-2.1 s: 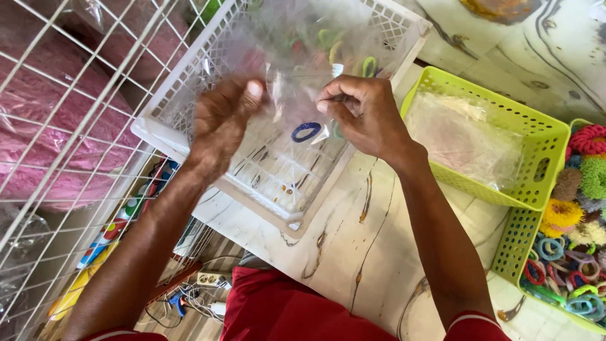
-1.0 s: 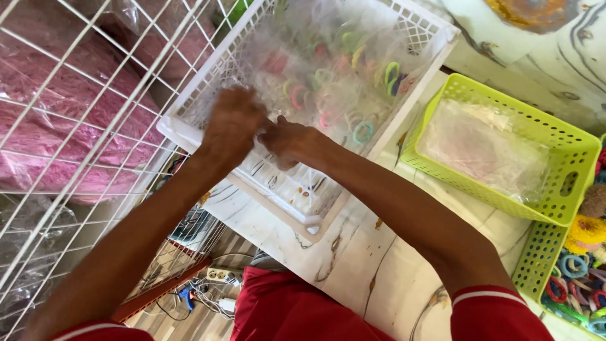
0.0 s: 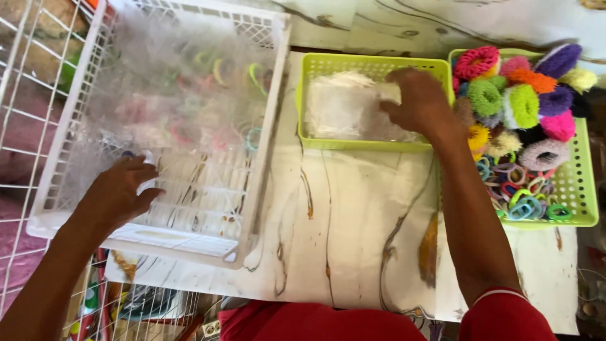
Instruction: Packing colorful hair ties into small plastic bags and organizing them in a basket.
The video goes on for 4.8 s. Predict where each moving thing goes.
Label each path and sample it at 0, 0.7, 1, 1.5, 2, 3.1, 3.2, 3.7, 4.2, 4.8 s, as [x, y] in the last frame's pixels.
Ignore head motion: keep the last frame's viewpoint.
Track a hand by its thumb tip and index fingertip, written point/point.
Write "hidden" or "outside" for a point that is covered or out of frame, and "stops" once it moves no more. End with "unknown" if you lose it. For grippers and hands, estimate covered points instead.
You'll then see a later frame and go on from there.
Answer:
clear bag with dark blue hair tie: [128, 155] [141, 155] stops
small clear plastic bag: hidden [379, 86] [399, 86] [391, 86] [404, 85] [388, 83] [387, 85] [388, 109] [384, 114] [394, 117]
left hand: [160, 197]/[153, 178] [354, 95]/[346, 68] [385, 84]/[377, 72] [384, 85]/[376, 78] [403, 94]/[381, 75] [376, 89]/[375, 75] [375, 89]/[374, 76] [385, 146]/[416, 70] [378, 135]/[398, 87] [385, 131]/[407, 94]
right hand: [380, 107]/[389, 79] [404, 81]/[405, 78] [419, 95]/[420, 84] [436, 91]/[468, 69] [411, 99]/[422, 100] [403, 122]/[394, 94] [392, 125]/[391, 101] [388, 131]/[383, 127] [389, 141]/[387, 133] [484, 183]/[489, 168]

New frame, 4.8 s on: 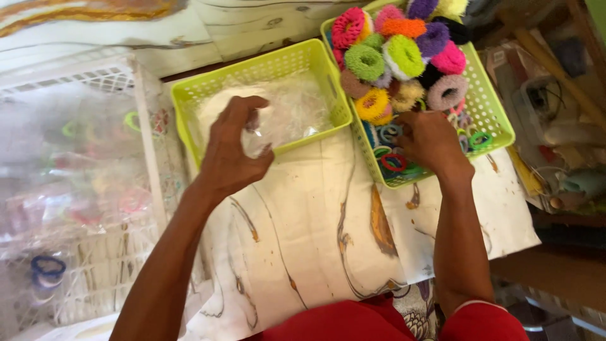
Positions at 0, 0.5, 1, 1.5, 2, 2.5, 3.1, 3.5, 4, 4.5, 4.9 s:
small clear plastic bag: [265, 131] [268, 128] [265, 139] [269, 134] [272, 130] [260, 134] [29, 282] [35, 266] [37, 271] [55, 269] [55, 269]
light blue hair tie: [390, 134] [376, 112] [268, 143] [275, 133] [276, 128] [260, 133] [39, 280] [36, 273] [46, 276] [57, 272] [57, 272]
small clear plastic bag: hidden hidden hidden hidden hidden hidden hidden hidden hidden [242, 98] [258, 67]
left hand: [267, 146]/[262, 104] [273, 147]/[269, 102] [272, 150]/[260, 98] [299, 162]/[251, 85] [267, 125]/[259, 115] [257, 119]/[245, 96] [48, 287]/[27, 286] [37, 283]/[26, 283] [65, 277]/[40, 283] [54, 284]/[17, 282] [60, 242]/[38, 241]
right hand: [398, 143]/[398, 126] [385, 114]/[386, 103] [275, 123]/[282, 107] [295, 130]/[288, 124] [297, 126]/[292, 118] [274, 115]/[256, 59] [252, 137]/[241, 101] [280, 122]/[284, 94] [247, 129]/[251, 93] [266, 90]/[266, 88] [287, 89]/[290, 96]

